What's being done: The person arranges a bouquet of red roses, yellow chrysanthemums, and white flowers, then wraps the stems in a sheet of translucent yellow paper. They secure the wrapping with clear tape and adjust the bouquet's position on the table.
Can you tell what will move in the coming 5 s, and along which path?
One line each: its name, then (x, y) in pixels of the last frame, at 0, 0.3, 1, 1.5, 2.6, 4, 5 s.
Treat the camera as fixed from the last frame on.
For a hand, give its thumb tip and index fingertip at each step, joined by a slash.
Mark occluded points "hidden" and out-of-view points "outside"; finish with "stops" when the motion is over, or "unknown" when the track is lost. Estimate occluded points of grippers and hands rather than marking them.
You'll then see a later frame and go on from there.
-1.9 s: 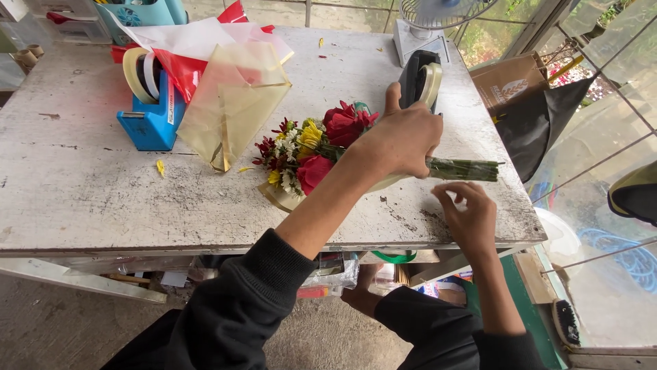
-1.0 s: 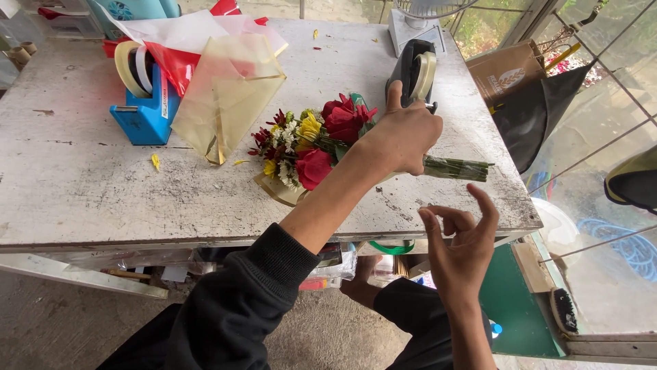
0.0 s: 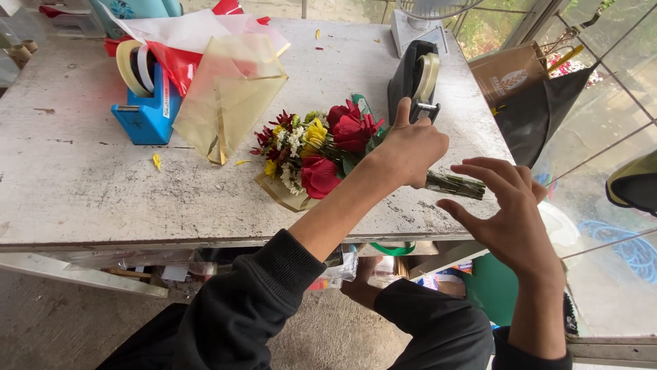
bouquet of red roses with yellow and white flowers: (347, 156) (347, 156) (347, 159) (349, 160) (345, 183) (340, 194) (340, 199)
left hand: (414, 171)/(425, 163) (416, 170)/(429, 159) (419, 174)/(431, 167) (420, 184)/(433, 169) (407, 228)/(409, 236) (399, 276)/(400, 275) (375, 290)/(361, 269)
right hand: (442, 209)/(451, 171) (435, 208)/(438, 180) (441, 174)/(446, 174) (445, 179)/(442, 178) (422, 253)/(425, 238) (425, 270)/(418, 269) (429, 288)/(420, 288)

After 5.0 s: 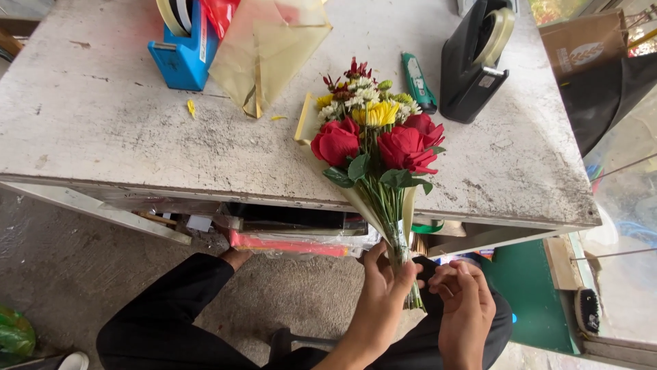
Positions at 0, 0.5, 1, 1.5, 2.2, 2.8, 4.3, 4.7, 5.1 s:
bouquet of red roses with yellow and white flowers: (380, 166) (380, 165) (377, 163) (373, 164) (370, 165) (359, 137) (353, 113) (346, 109) (346, 109)
left hand: (409, 265)/(392, 242) (402, 289)/(406, 279) (387, 287)/(397, 289) (379, 288)/(389, 288) (389, 271)/(393, 278) (373, 233)/(391, 233) (353, 199)/(374, 217) (218, 92)/(219, 115) (239, 91)/(221, 99)
right hand: (462, 270)/(452, 269) (402, 298)/(410, 271) (400, 298)/(414, 269) (389, 303)/(390, 281) (459, 281)/(426, 271) (460, 276)/(429, 268) (429, 121)/(430, 84) (448, 112)/(439, 93) (451, 107)/(441, 95)

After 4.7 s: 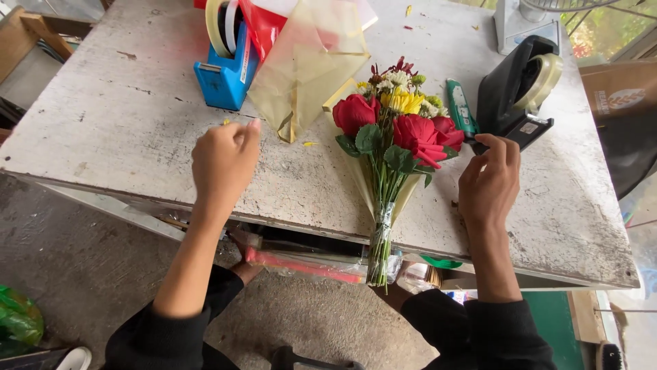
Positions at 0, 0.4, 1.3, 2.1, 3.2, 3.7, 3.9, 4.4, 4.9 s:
bouquet of red roses with yellow and white flowers: (390, 153) (390, 153) (390, 153) (390, 153) (390, 153) (397, 159) (401, 161) (334, 145) (267, 137)
folded translucent yellow wrapping sheet with gold trim: (305, 69) (304, 68) (304, 118) (274, 178) (495, 245) (534, 263) (532, 264) (451, 230) (374, 179)
left hand: (261, 123)/(257, 142) (277, 119)/(258, 125) (317, 235)/(324, 229) (306, 251)/(293, 231) (308, 265)/(353, 276) (408, 242)/(405, 270) (408, 246)/(400, 278) (346, 274)/(327, 320) (300, 268)/(298, 306)
right hand: (488, 158)/(480, 139) (491, 153)/(481, 140) (346, 282)/(353, 263) (370, 289)/(386, 282) (480, 319)/(480, 303) (521, 326)/(521, 311) (521, 327)/(521, 310) (457, 275)/(456, 259) (371, 210)/(420, 190)

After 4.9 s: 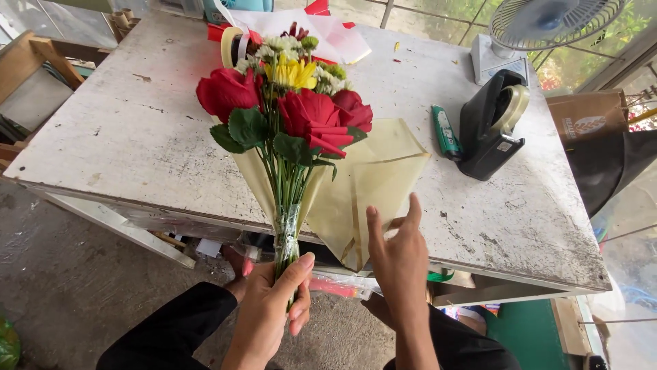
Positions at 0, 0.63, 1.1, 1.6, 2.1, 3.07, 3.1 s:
bouquet of red roses with yellow and white flowers: (287, 142) (324, 140) (332, 147) (357, 148) (361, 142) hidden hidden
folded translucent yellow wrapping sheet with gold trim: (372, 187) (374, 179) (383, 178) (382, 174) (379, 176) stops
left hand: (310, 261)/(307, 297) (341, 263)/(328, 301) (340, 257)/(335, 285) (359, 250)/(354, 274) (364, 244)/(358, 268) unknown
right hand: (371, 212)/(413, 196) (375, 187)/(391, 159) (353, 222)/(389, 170) (357, 219)/(380, 188) (354, 227)/(391, 185) (368, 206)/(383, 184) (368, 206)/(384, 184)

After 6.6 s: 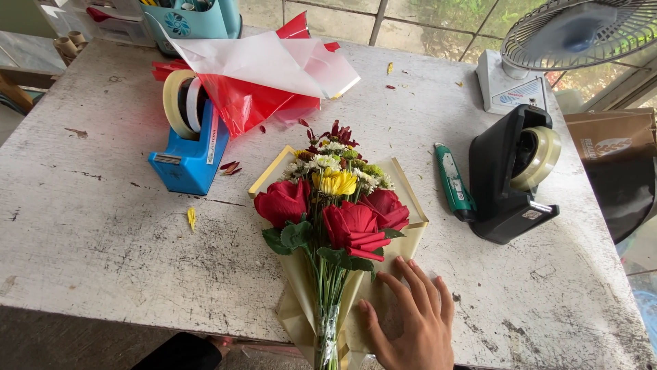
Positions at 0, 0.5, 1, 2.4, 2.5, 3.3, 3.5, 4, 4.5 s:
right hand: (360, 307)/(379, 274) (368, 303)/(388, 271) (378, 313)/(397, 283) outside/(340, 362) stops

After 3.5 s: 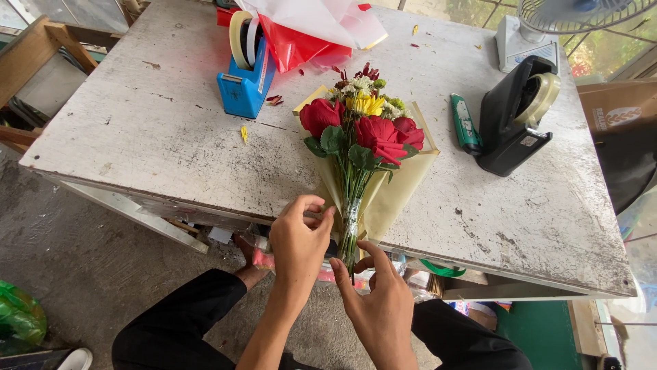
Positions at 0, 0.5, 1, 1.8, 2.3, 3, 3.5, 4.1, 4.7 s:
left hand: (332, 209)/(324, 204) (334, 212)/(324, 197) (329, 212)/(331, 197) (327, 219)/(332, 197) (334, 217)/(334, 209) (340, 217)/(338, 209) stops
right hand: (334, 264)/(357, 245) (335, 264)/(358, 243) (335, 263)/(358, 245) (335, 263)/(358, 245) (338, 257)/(358, 239) (344, 254)/(363, 234) (343, 255)/(360, 236) (342, 259)/(359, 238) (343, 262)/(357, 245)

